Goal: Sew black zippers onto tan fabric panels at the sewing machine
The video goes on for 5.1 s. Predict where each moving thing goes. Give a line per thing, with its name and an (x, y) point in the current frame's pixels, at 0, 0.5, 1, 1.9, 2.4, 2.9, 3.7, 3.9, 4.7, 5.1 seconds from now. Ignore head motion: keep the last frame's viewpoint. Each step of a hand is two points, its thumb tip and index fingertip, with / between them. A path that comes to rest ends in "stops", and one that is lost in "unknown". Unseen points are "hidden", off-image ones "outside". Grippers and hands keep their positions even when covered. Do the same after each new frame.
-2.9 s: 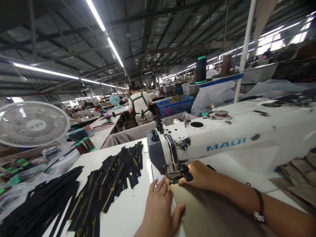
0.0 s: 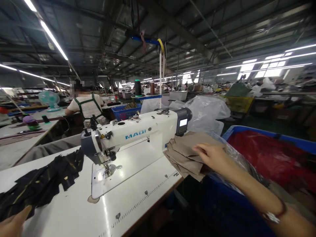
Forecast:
tan fabric panel: (195, 150) (187, 162) (142, 188) (134, 188) (134, 189) (144, 183) (144, 182) (143, 181) (135, 188) (137, 187)
black zipper with gold teeth: hidden (67, 208) (67, 208) (67, 208) (67, 208) (67, 208) (67, 208) (67, 208) outside outside
metal thread snips: hidden (176, 187) outside (166, 195) (163, 194) outside (138, 201) (138, 197) (130, 198) (129, 200)
right hand: (195, 150)/(194, 154) (178, 175)/(171, 175) (161, 225)/(150, 213) (157, 197)/(162, 200) (158, 194)/(158, 195) outside/(137, 219) (132, 202)/(121, 194) (133, 197)/(122, 189) (121, 202)/(117, 189) (122, 200)/(116, 190)

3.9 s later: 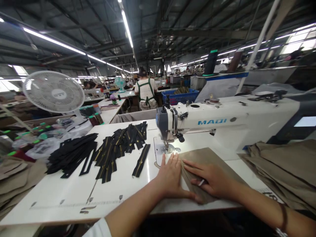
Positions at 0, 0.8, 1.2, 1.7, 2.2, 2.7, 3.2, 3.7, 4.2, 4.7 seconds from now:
tan fabric panel: (210, 171) (196, 172) (199, 173) (198, 171) (199, 172) (202, 170) (201, 165) (198, 162) (199, 162) (201, 166)
black zipper with gold teeth: (141, 160) (150, 191) (154, 186) (160, 198) (158, 182) (176, 177) (176, 173) (176, 170) (175, 171) (177, 175)
metal thread snips: (201, 182) (190, 178) (190, 180) (187, 181) (188, 180) (191, 180) (191, 180) (193, 177) (192, 178) (191, 182)
left hand: (199, 200)/(183, 158) (145, 207)/(155, 193) (148, 197)/(160, 189) (147, 219)/(165, 201) (155, 180)/(167, 169) (173, 174)/(178, 166) (175, 183)/(175, 163) (171, 169)/(174, 161) (177, 187)/(174, 162) (183, 192)/(176, 159)
right hand: (194, 179)/(183, 167) (181, 176)/(176, 164) (183, 176)/(176, 164) (183, 177)/(175, 164) (183, 176)/(176, 164) (184, 177)/(174, 163) (187, 176)/(175, 159) (188, 176)/(176, 157) (188, 178)/(177, 157) (184, 180)/(175, 162)

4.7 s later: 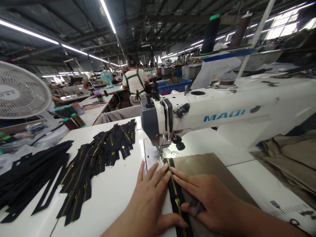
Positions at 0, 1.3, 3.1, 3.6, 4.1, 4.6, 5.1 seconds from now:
tan fabric panel: (210, 181) (212, 188) (208, 189) (205, 184) (202, 180) (213, 189) (207, 186)
black zipper with gold teeth: (176, 196) (178, 198) (178, 205) (177, 202) (177, 200) (177, 197) (177, 197)
black rectangular zipper frame: (50, 186) (50, 186) (50, 186) (50, 188) (54, 178) (143, 213) (147, 233)
left hand: (188, 230)/(174, 171) (188, 231)/(173, 173) outside/(175, 174) (51, 200)/(49, 192) outside/(30, 215) outside/(143, 203) outside/(152, 219)
right hand: (187, 204)/(172, 177) (185, 204)/(173, 179) (187, 212)/(173, 180) unknown

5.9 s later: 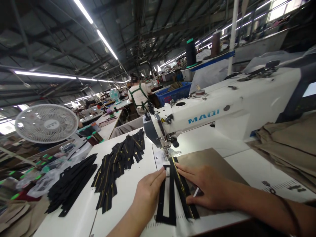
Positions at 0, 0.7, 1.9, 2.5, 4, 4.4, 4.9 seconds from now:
tan fabric panel: (207, 172) (207, 170) (211, 167) (200, 162) (199, 158) (198, 158) (198, 160)
black zipper with gold teeth: (183, 188) (181, 182) (179, 173) (178, 177) (179, 175) (175, 168) (175, 167)
black rectangular zipper frame: (166, 196) (180, 177) (185, 163) (173, 174) (174, 171) (172, 171) (172, 173)
metal thread snips: (196, 192) (197, 193) hidden (189, 181) (189, 176) (191, 180) (205, 205)
left hand: (161, 182)/(168, 172) (172, 170)/(177, 165) unknown
right hand: (189, 202)/(176, 170) (192, 197)/(174, 174) (184, 180)/(175, 168) (185, 184)/(168, 165) (184, 179)/(170, 163) (185, 176)/(172, 165) (207, 200)/(182, 184)

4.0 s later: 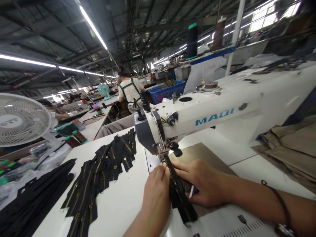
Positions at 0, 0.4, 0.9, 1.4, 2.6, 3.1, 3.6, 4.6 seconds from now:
tan fabric panel: (202, 168) (202, 168) (202, 171) (202, 173) (198, 166) (192, 158) (191, 154) (196, 155)
black zipper with gold teeth: (179, 190) (174, 182) (173, 180) (173, 182) (172, 176) (169, 169) (171, 170) (172, 171)
black rectangular zipper frame: (177, 193) (173, 186) (173, 184) (172, 185) (172, 180) (168, 172) (172, 173) (173, 174)
metal thread snips: (192, 192) (195, 198) (213, 233) (212, 235) (202, 218) (191, 200) hidden hidden
left hand: (168, 181)/(173, 171) (164, 189)/(173, 177) (168, 195)/(176, 184) (168, 192)/(174, 185) (169, 188)/(175, 185) (164, 180)/(171, 177) (167, 182)/(173, 171) (171, 183)/(174, 172)
right hand: (186, 195)/(167, 174) (187, 193)/(170, 178) (215, 226)/(182, 202) (217, 233)/(181, 206) (208, 215)/(175, 198) (193, 196)/(171, 188) (174, 164)/(173, 164) (169, 153)/(172, 153)

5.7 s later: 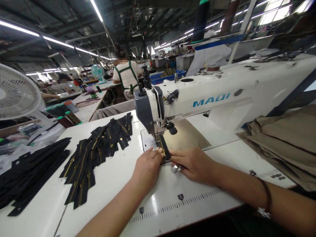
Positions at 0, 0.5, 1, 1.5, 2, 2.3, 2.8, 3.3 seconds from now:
tan fabric panel: (187, 137) (183, 133) (184, 134) (184, 133) (183, 132) (183, 133) (182, 130) (183, 130)
black zipper with gold teeth: (163, 147) (162, 143) (161, 143) (162, 143) (160, 142) (159, 144) (160, 142) (160, 141)
black rectangular zipper frame: (164, 149) (163, 145) (162, 144) (163, 145) (161, 144) (160, 146) (160, 143) (160, 142)
metal thread snips: (176, 168) (174, 158) (173, 158) (173, 159) (168, 158) (165, 156) (164, 147) (163, 148)
left hand: (162, 158)/(166, 156) (159, 151)/(161, 150) (156, 149)/(159, 150) (160, 151)/(163, 151) (159, 159)/(165, 151) (159, 159)/(163, 155) (157, 155)/(161, 150) (157, 154)/(160, 150)
right hand: (176, 164)/(164, 160) (176, 157)/(162, 152) (179, 156)/(164, 151) (177, 158)/(164, 156) (169, 152)/(162, 152) (167, 152)/(163, 155) (165, 145)/(162, 147) (163, 144)/(163, 147)

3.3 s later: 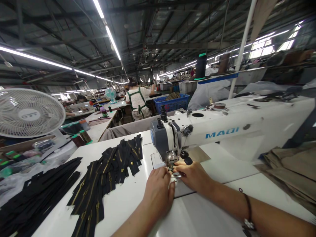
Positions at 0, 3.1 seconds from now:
tan fabric panel: (197, 157) (226, 230)
black zipper with gold teeth: (173, 168) (196, 183)
black rectangular zipper frame: (173, 169) (197, 186)
left hand: (171, 183)/(174, 179) (181, 207)/(182, 190)

